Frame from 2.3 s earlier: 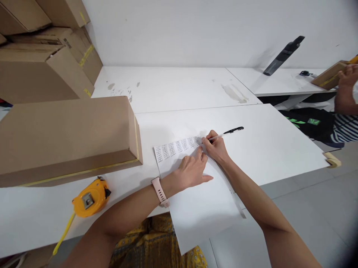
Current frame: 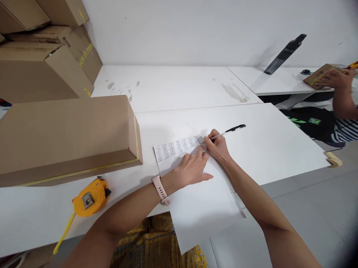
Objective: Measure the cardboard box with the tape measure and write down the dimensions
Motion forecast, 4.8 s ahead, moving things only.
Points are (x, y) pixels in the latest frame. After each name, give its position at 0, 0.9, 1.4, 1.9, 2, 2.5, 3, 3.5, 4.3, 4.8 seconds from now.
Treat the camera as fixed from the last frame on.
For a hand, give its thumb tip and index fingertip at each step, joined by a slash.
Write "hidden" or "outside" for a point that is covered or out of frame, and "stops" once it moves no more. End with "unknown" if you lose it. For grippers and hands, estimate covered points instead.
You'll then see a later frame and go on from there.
yellow tape measure: (91, 198) (78, 202) (122, 215) outside outside outside outside outside (59, 210) (11, 241)
black and white pen: (224, 133) (210, 145) stops
left hand: (212, 176)/(204, 159) (121, 196)/(120, 187) (120, 239)/(120, 205) outside outside outside outside unknown
right hand: (204, 139)/(210, 141) (224, 133)/(219, 128) (157, 204)/(153, 192) (75, 170)/(115, 169) (102, 119)/(126, 128) (114, 117)/(130, 122) (115, 118)/(127, 127) (114, 106)/(123, 112) (82, 101)/(90, 106) (102, 65)/(114, 85)

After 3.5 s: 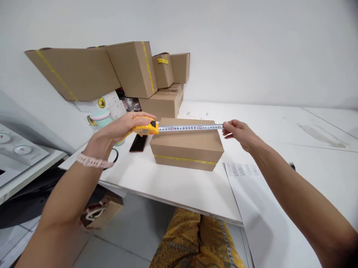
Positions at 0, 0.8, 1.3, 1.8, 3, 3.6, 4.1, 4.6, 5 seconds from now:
yellow tape measure: (147, 127) (195, 169) (161, 177) (147, 148) (201, 193) (193, 196) (199, 243) (228, 258) (192, 188)
cardboard box with yellow tape: (187, 144) (187, 144) (187, 144) (192, 146) (192, 133) (190, 134) (184, 132) stops
left hand: (153, 122)/(157, 121) (202, 156)/(204, 163) (169, 172)/(166, 157) (153, 144)/(155, 137) (213, 197)/(205, 178) (208, 208)/(199, 182) (207, 264)/(207, 219) outside/(226, 216) (203, 195)/(200, 174)
right hand: (221, 123)/(225, 128) (194, 118)/(197, 121) (228, 103)/(222, 112) (222, 128)/(221, 130) (211, 114)/(199, 112) (202, 120)/(204, 112) (237, 145)/(223, 138) (265, 224)/(256, 216) (311, 176)/(316, 182)

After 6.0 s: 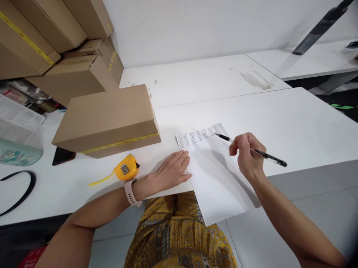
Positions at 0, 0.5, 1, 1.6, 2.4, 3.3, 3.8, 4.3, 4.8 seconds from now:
black and white pen: (250, 149) (226, 135) (226, 132) (234, 132) (214, 129) (217, 130) (234, 123) (220, 128) (221, 127)
right hand: (237, 135)/(232, 144) (211, 125)/(210, 134) (214, 125)/(216, 127) (217, 125)/(220, 125) (195, 137)/(202, 141) (200, 138)/(206, 141) (215, 129)/(223, 132) (202, 134)/(209, 137) (204, 136)/(210, 140)

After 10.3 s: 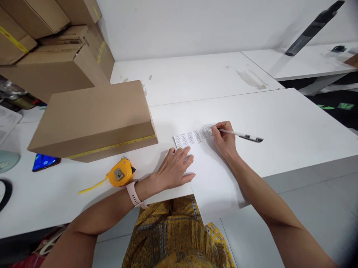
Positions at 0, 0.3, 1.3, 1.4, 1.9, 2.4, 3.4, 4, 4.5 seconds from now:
yellow tape measure: (120, 173) (120, 173) (91, 182) (9, 150) outside (33, 117) (130, 92) (128, 91) (127, 90)
black and white pen: (236, 134) (227, 139) (231, 149) stops
cardboard box with yellow tape: (97, 121) (97, 121) (97, 121) (97, 121) (97, 121) (117, 125) (191, 105) stops
left hand: (193, 173)/(191, 158) (182, 177)/(181, 164) (83, 197)/(91, 169) outside/(13, 140) outside/(4, 115) (16, 104)/(34, 104) (128, 77)/(134, 82) (125, 77)/(133, 83) (125, 77)/(132, 82)
right hand: (212, 128)/(215, 130) (224, 129)/(219, 125) (125, 161)/(149, 161) (138, 103)/(152, 114) (139, 98)/(146, 104) (147, 93)/(154, 103) (217, 78)/(215, 87) (216, 82)/(213, 88) (216, 83)/(214, 89)

